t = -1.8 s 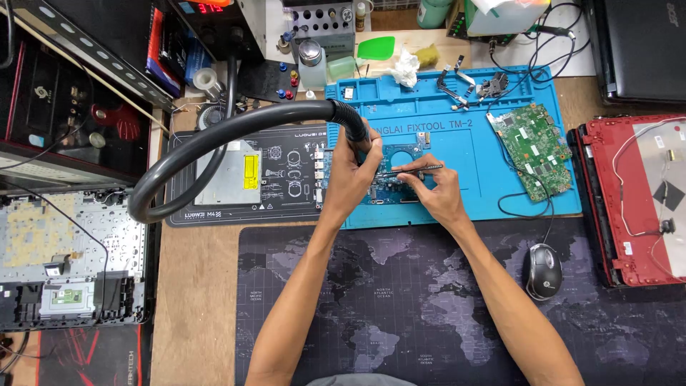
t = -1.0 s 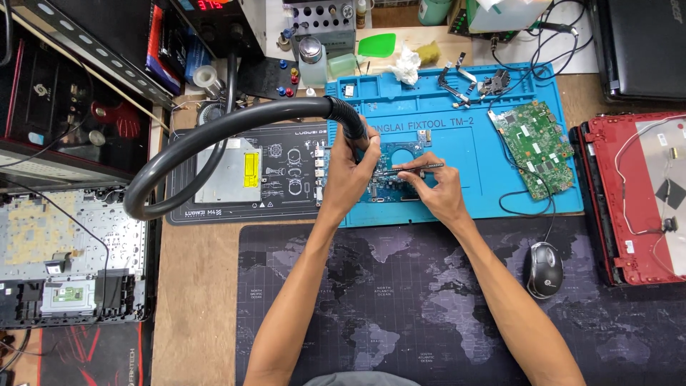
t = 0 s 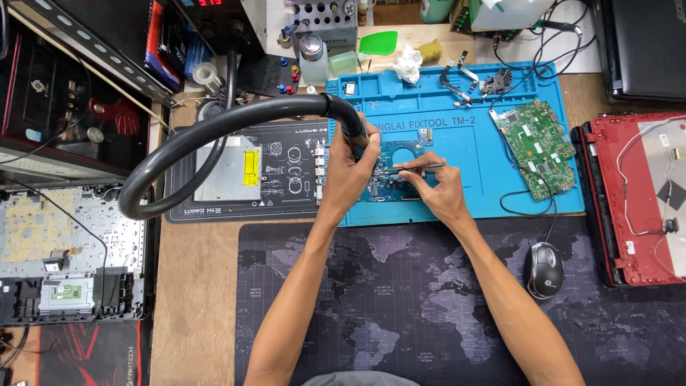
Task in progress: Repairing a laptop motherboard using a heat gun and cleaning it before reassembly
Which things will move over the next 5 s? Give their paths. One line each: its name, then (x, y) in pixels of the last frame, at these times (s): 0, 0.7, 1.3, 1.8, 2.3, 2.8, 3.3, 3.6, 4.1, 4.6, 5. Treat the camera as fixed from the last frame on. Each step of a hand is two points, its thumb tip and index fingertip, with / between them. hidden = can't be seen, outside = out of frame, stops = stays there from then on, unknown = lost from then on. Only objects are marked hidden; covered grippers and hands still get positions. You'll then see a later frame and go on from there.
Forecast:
metal tweezers: (416, 166) (417, 168) (417, 167) (431, 154) (416, 164) stops
right hand: (399, 171)/(402, 168) (398, 172)/(402, 167) (399, 171)/(402, 168) (415, 156)/(416, 152) (401, 170)/(405, 162) (399, 171)/(401, 166) stops

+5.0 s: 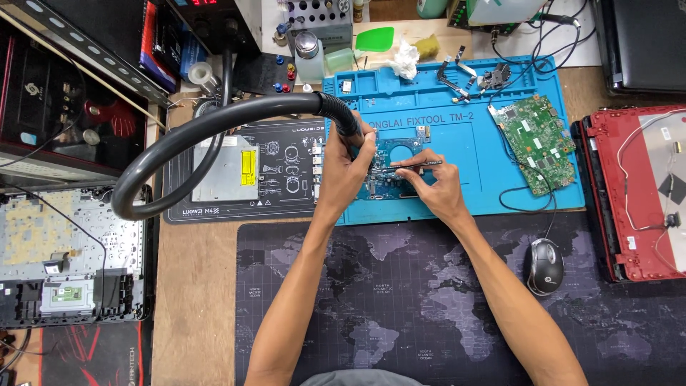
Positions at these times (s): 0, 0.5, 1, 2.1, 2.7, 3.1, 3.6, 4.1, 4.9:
black hot air gun with hose: (343, 118) (324, 125) (236, 156) (215, 157) (218, 158) (217, 157) (214, 158) stops
metal tweezers: (414, 165) (432, 146) (442, 144) hidden (439, 144) stops
small bottle of amber flux: (308, 88) (308, 88) (308, 88) (402, 137) (400, 156) stops
left hand: (371, 136)/(366, 139) (360, 139)/(353, 135) (254, 140)/(229, 138) (230, 140)/(207, 144) (230, 140)/(207, 143) (231, 141)/(208, 144) (228, 141)/(205, 144) stops
right hand: (396, 170)/(400, 166) (421, 152)/(419, 142) (437, 149)/(446, 128) (397, 144)/(403, 130) (395, 158)/(399, 154) stops

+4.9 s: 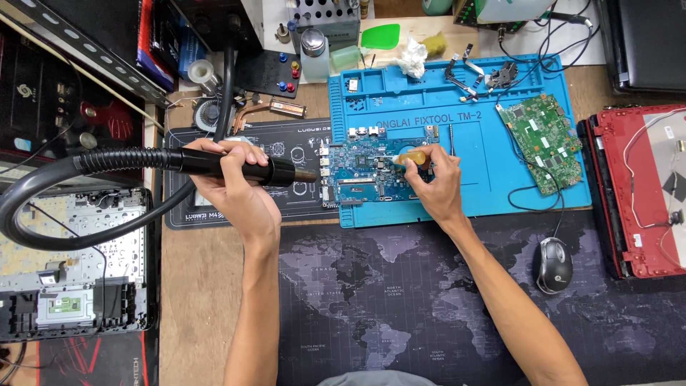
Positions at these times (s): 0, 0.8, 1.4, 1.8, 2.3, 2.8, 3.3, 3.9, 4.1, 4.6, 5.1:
black hot air gun with hose: (225, 165) (222, 169) (229, 173) (296, 162) (374, 132) (391, 110) (391, 107) (394, 107) (393, 105) (392, 101) (390, 100)
metal tweezers: (450, 139) (450, 139) (450, 139) (450, 139) (450, 139) (456, 153) (450, 144) (446, 147) (445, 145) (440, 150) (437, 150)
small bottle of amber flux: (412, 158) (415, 154) (471, 137) (506, 123) (507, 129) stops
left hand: (240, 146)/(216, 150) (237, 148)/(212, 152) (240, 152)/(217, 157) (314, 143)/(294, 146) (397, 126)/(386, 122) (419, 125)/(413, 125) (415, 126)/(413, 123) (415, 122)/(417, 122) (415, 122)/(416, 123) (415, 117)/(413, 116) (412, 117)/(411, 115)
right hand: (408, 160)/(411, 157) (411, 157)/(414, 149) (460, 147)/(480, 128) (495, 130)/(502, 123) (467, 158)/(471, 149) (461, 170)/(459, 157) (436, 151)/(445, 137) (432, 153)/(434, 144) (432, 150)/(436, 142) (421, 155)/(425, 148) (420, 156)/(421, 149)

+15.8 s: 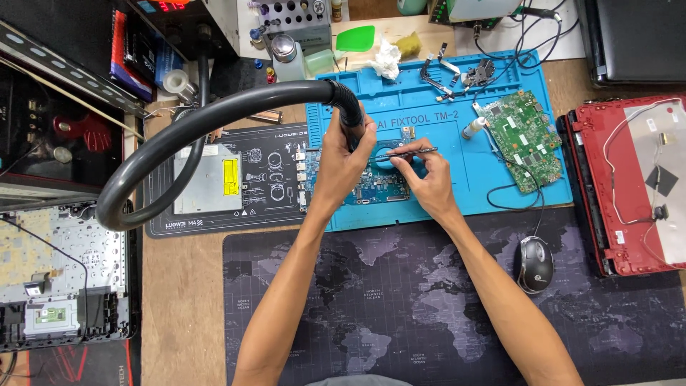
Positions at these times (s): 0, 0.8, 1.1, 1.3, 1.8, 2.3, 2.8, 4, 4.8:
black hot air gun with hose: (348, 108) (319, 112) (301, 117) (302, 121) (307, 120) (344, 114) (342, 113) (343, 115) (337, 114)
metal tweezers: (406, 153) (411, 151) (421, 119) (415, 93) (426, 91) (417, 149) (406, 155) stops
left hand: (374, 125)/(371, 126) (351, 118)/(347, 115) (336, 123)/(330, 119) (336, 129)/(330, 126) (339, 126)/(335, 122) (371, 128)/(368, 124) (371, 129)/(367, 128) (369, 129)/(365, 130) (365, 127)/(362, 125)
right hand: (392, 158)/(391, 152) (399, 155)/(398, 149) (407, 120)/(409, 117) (408, 97)/(411, 91) (418, 94)/(420, 87) (405, 154)/(408, 147) (392, 162)/(396, 154) stops

